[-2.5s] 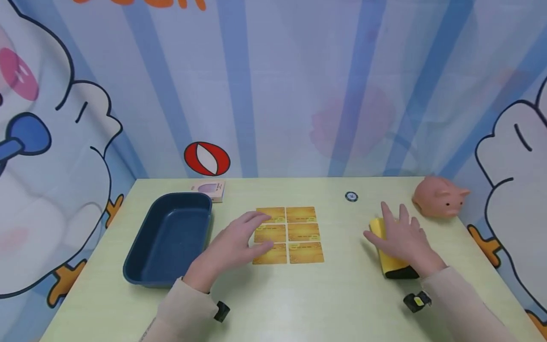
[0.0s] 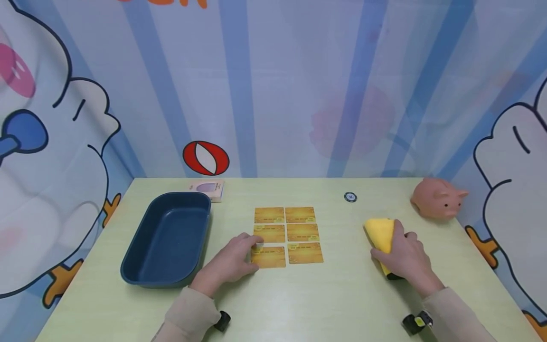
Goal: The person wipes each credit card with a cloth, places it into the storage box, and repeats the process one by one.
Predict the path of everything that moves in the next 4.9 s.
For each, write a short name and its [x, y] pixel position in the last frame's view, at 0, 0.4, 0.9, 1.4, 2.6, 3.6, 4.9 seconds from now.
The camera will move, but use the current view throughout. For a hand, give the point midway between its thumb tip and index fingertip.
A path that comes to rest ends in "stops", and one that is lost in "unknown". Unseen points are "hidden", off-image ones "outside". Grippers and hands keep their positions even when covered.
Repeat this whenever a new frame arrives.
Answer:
yellow and black cloth: [383, 245] [380, 240] [375, 234] [366, 225] [293, 211] [285, 213] [297, 206]
gold credit card: [268, 257] [268, 257] [268, 256] [266, 251] [273, 222] hidden [276, 209]
left hand: [262, 248] [262, 250] [262, 250] [261, 242] [279, 209] [279, 206] [271, 201]
right hand: [376, 230] [373, 225] [367, 219] [359, 211] [288, 210] [277, 214] [290, 206]

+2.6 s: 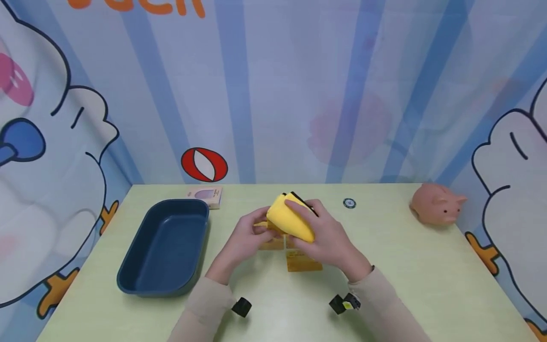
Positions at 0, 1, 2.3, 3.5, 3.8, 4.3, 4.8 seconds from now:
yellow and black cloth: [291, 218] [283, 219] [295, 212] [317, 201] stops
gold credit card: [272, 228] hidden [274, 215] [274, 211] stops
left hand: [277, 215] [278, 212] [269, 208] [264, 207] stops
right hand: [287, 216] [275, 220] [289, 212] [308, 199] stops

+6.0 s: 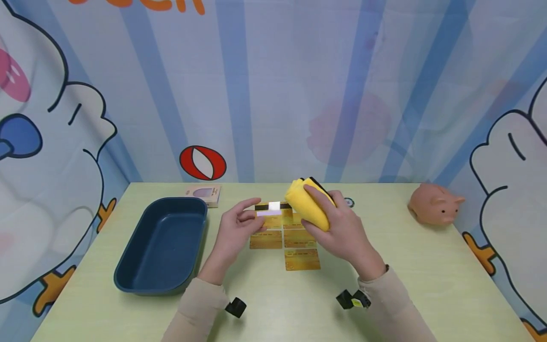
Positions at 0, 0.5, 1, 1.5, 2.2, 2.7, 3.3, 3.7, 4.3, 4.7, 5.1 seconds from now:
yellow and black cloth: [309, 203] [285, 219] [286, 218] [297, 213] [312, 205] [314, 203] stops
gold credit card: [273, 214] [273, 214] [272, 214] [271, 214] [252, 212] [192, 199] [176, 220] [179, 223] [183, 226] stops
left hand: [263, 205] [274, 211] [271, 208] [262, 205] [242, 204] [188, 192] [176, 211] [177, 215] [180, 215] [180, 211] [203, 192]
right hand: [301, 203] [279, 219] [279, 218] [290, 213] [304, 204] [305, 203] stops

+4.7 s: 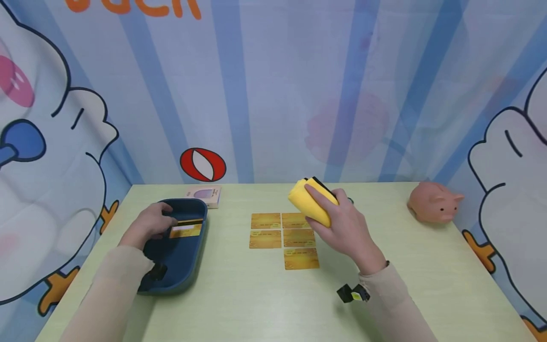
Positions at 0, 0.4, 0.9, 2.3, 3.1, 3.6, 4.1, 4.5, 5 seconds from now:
yellow and black cloth: [312, 201] [314, 200] [319, 198] [320, 199] [318, 199] [317, 200] [317, 200] [311, 202] [299, 209]
gold credit card: [265, 239] [265, 239] [265, 239] [264, 241] [264, 242] [262, 241] [264, 222] [268, 220] [272, 221]
left hand: [181, 212] [203, 193] [256, 211] [259, 231] [260, 235] [259, 235] [259, 218] [262, 214] [266, 211]
right hand: [305, 201] [306, 201] [310, 198] [311, 197] [309, 199] [308, 199] [308, 199] [303, 202] [292, 209]

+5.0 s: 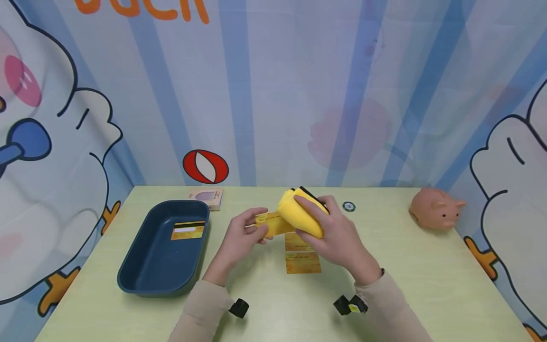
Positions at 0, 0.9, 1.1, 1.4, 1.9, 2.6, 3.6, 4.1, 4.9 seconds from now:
yellow and black cloth: [302, 212] [284, 225] [280, 226] [282, 224] [289, 218] [304, 210] [317, 204] [315, 204] [313, 206]
gold credit card: [274, 224] hidden hidden hidden [265, 214] [272, 215] [272, 218] stops
left hand: [268, 214] [278, 220] [276, 218] [276, 215] [267, 209] [261, 208] [261, 213] [264, 213] [266, 215]
right hand: [294, 212] [277, 226] [274, 227] [275, 223] [284, 219] [299, 209] [308, 203] stops

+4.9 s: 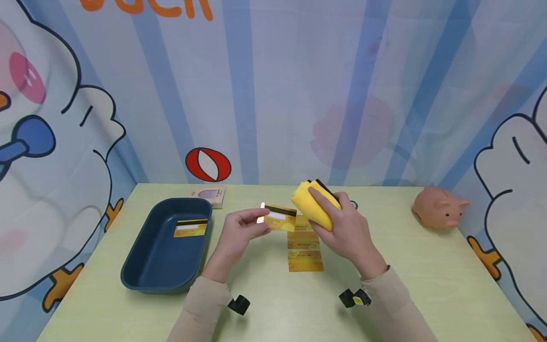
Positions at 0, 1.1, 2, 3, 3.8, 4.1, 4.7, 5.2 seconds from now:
yellow and black cloth: [315, 204] [289, 223] [291, 219] [305, 211] [318, 206] stops
gold credit card: [278, 217] [263, 217] hidden [274, 213] [270, 212] [264, 210] [197, 197] [184, 220]
left hand: [269, 214] [278, 215] [276, 209] [265, 203] [260, 203] [256, 199] [194, 187] [183, 211]
right hand: [308, 204] [283, 223] [284, 218] [297, 212] [308, 206] stops

